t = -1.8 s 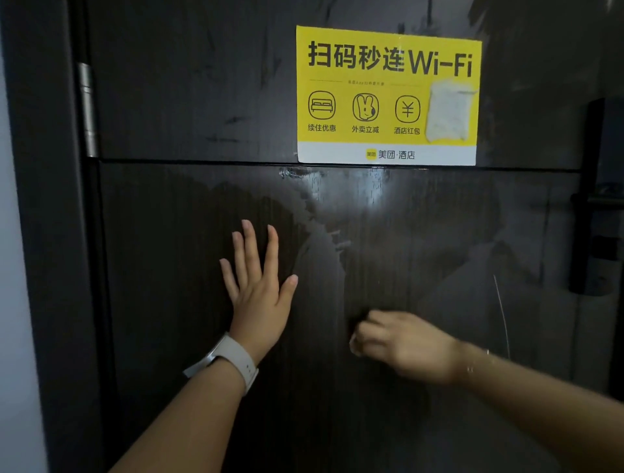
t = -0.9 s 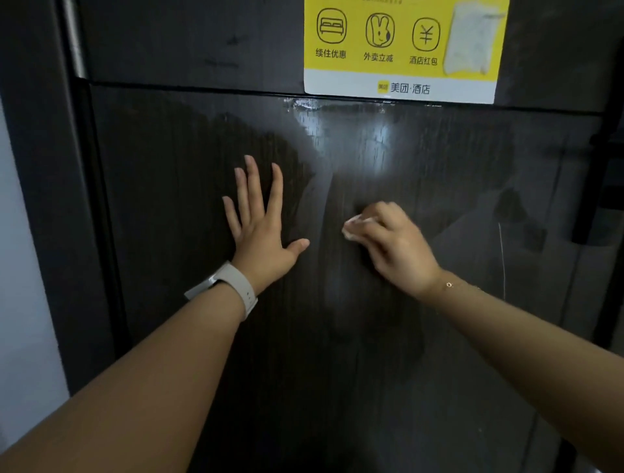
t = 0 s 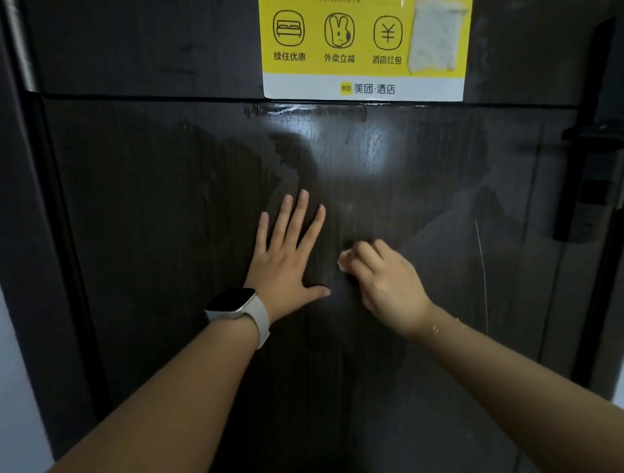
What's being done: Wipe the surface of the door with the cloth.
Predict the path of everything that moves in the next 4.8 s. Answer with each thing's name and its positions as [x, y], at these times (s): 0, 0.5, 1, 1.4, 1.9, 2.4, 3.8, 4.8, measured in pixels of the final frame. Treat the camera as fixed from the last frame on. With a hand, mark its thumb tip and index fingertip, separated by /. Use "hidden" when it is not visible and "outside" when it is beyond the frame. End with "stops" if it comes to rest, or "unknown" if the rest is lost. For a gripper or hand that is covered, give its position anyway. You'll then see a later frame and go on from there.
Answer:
white cloth with colored dots: [345, 260] [359, 221] [342, 291] [437, 250] [463, 272] [484, 251] [482, 257] [489, 346]
left hand: [329, 291]/[317, 204] [330, 291]/[318, 205] [326, 276]/[313, 202] [332, 253]/[313, 201] [425, 270]/[417, 197] [420, 278]/[419, 196] [424, 277]/[424, 193] [423, 277]/[425, 195]
right hand: [361, 280]/[348, 257] [363, 226]/[362, 217] [356, 303]/[338, 286] [442, 253]/[437, 242] [468, 283]/[465, 268] [490, 252]/[490, 250] [483, 252]/[484, 259] [489, 343]/[491, 343]

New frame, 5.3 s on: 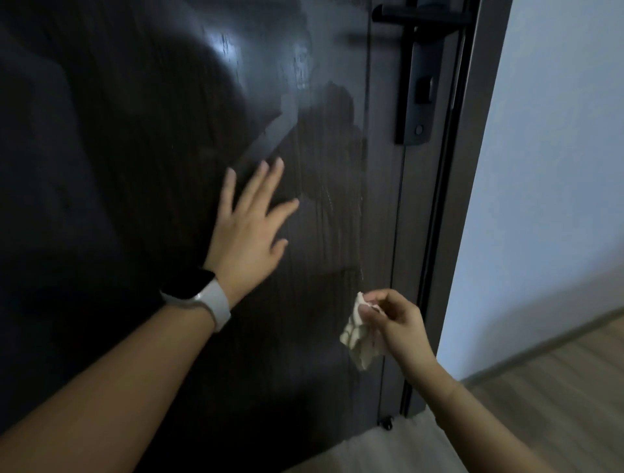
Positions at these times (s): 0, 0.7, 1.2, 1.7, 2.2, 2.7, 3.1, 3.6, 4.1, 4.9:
white cloth with colored dots: [362, 334] [293, 401] [261, 407] [237, 450] [269, 414] [285, 426] [267, 430] [265, 393] [253, 420] [315, 237]
left hand: [283, 241]/[292, 199] [270, 398]/[275, 403] [236, 389]/[241, 388] [239, 411]/[246, 410] [193, 426]/[204, 420] [272, 425]/[271, 418] [257, 392]/[275, 382] [254, 364]/[261, 357] [247, 384]/[248, 370] [333, 198]/[320, 195]
right hand: [362, 308]/[363, 302] [320, 391]/[320, 378] [298, 390]/[289, 393] [261, 436]/[255, 425] [297, 380]/[292, 389] [308, 372]/[301, 380] [291, 401]/[283, 397] [287, 375]/[274, 369] [272, 416]/[268, 404] [387, 278]/[393, 248]

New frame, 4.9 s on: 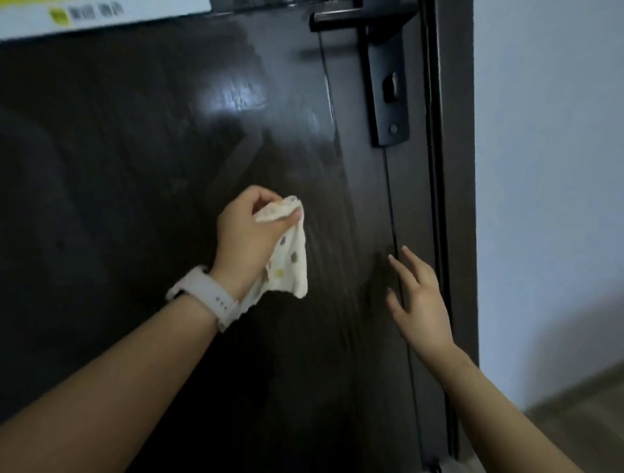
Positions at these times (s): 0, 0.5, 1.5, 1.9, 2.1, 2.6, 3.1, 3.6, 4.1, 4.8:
white cloth with colored dots: [287, 252] [307, 194] [340, 226] [368, 312] [372, 348] [377, 214] [380, 296] [388, 265] [419, 188] [416, 272]
left hand: [300, 210]/[286, 208] [292, 154]/[302, 143] [339, 219]/[347, 184] [365, 317]/[382, 281] [358, 352]/[387, 319] [375, 202]/[385, 165] [368, 289]/[395, 264] [378, 263]/[404, 234] [417, 181]/[430, 156] [403, 275]/[421, 241]
right hand: [387, 291]/[389, 257] [371, 299]/[382, 257] [387, 301]/[400, 264] [407, 305]/[418, 270] [406, 305]/[419, 271] [408, 308]/[419, 271] [412, 306]/[419, 272] [446, 265]/[456, 231] [440, 231]/[455, 194] [446, 237]/[455, 197]

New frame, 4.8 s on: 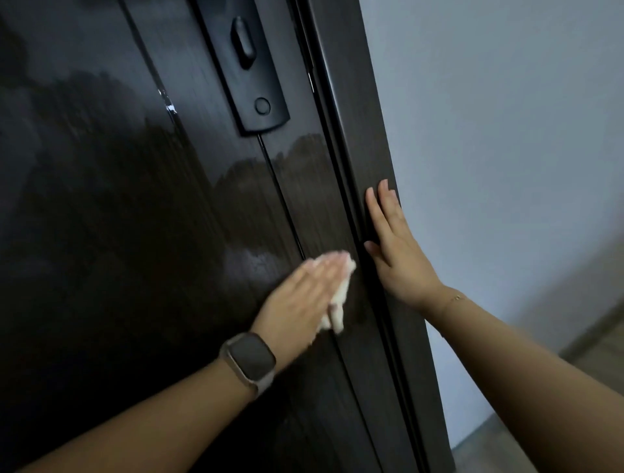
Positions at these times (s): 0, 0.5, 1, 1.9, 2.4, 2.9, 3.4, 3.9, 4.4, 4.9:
white cloth with colored dots: [337, 295] [368, 328] [280, 250] [289, 388] [263, 412] [268, 404] outside outside outside outside
left hand: [323, 300]/[338, 253] [364, 341]/[379, 301] [247, 259]/[265, 215] [261, 409]/[284, 365] [231, 472]/[235, 408] outside/[190, 411] [215, 468]/[190, 411] [217, 467]/[191, 412] [216, 468]/[191, 411] outside/[264, 432]
right hand: [371, 242]/[371, 191] [375, 244]/[372, 193] [374, 309]/[370, 262] [319, 383]/[313, 380] [281, 403]/[292, 398] [272, 407]/[282, 398] [316, 459]/[320, 464] outside outside/[306, 472] [315, 472]/[326, 462]

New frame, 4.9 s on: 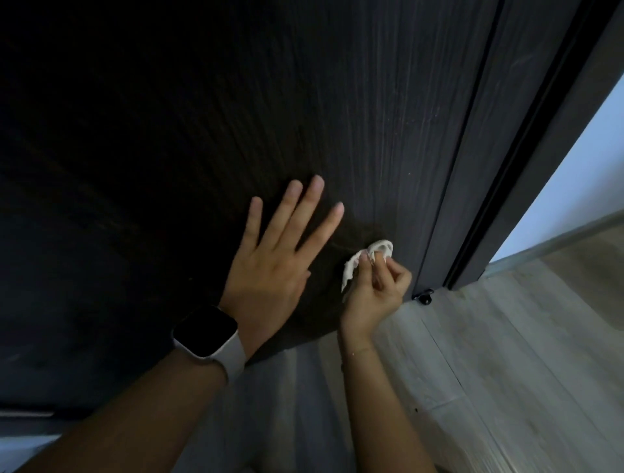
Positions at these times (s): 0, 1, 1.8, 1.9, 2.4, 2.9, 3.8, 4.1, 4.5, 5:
white cloth with colored dots: [365, 259] [369, 266] [454, 169] [457, 164] [426, 263] [490, 108] [507, 167] [449, 258] [435, 282] [443, 221]
left hand: [301, 267]/[333, 196] [297, 258]/[329, 202] [296, 258]/[329, 198] [296, 257]/[329, 199] [299, 255]/[328, 195] [355, 212]/[377, 140] [366, 209]/[380, 142] [365, 208]/[377, 143] [362, 209]/[375, 148] [349, 219]/[373, 146]
right hand: [365, 257]/[379, 249] [361, 270]/[376, 262] [421, 186]/[443, 150] [420, 181]/[441, 141] [422, 268]/[434, 259] [480, 116]/[505, 90] [486, 168]/[500, 157] [450, 255]/[450, 254] [446, 274]/[434, 276] [449, 212]/[458, 209]

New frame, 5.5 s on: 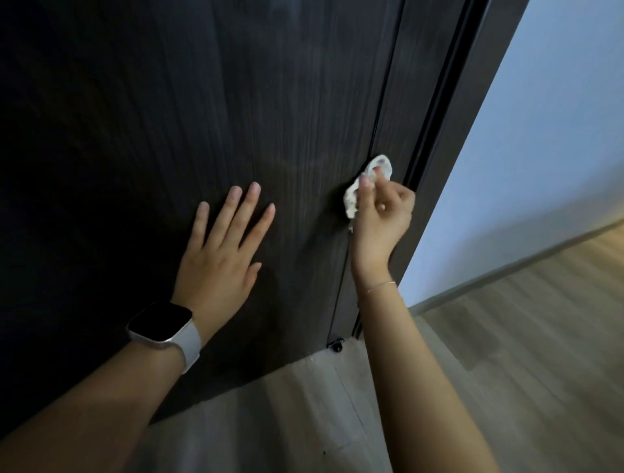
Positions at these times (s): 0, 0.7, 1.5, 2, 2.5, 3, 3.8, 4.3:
white cloth with colored dots: [366, 184] [354, 187] [291, 118] [239, 68] outside outside outside hidden
left hand: [253, 260]/[264, 200] [247, 266]/[260, 205] [110, 257]/[49, 168] [103, 256]/[35, 160] [46, 223]/outside [50, 225]/outside [60, 173]/outside [53, 180]/outside
right hand: [367, 180]/[366, 179] [358, 186]/[359, 177] [259, 120]/[266, 89] [236, 70]/[238, 38] outside outside outside unknown

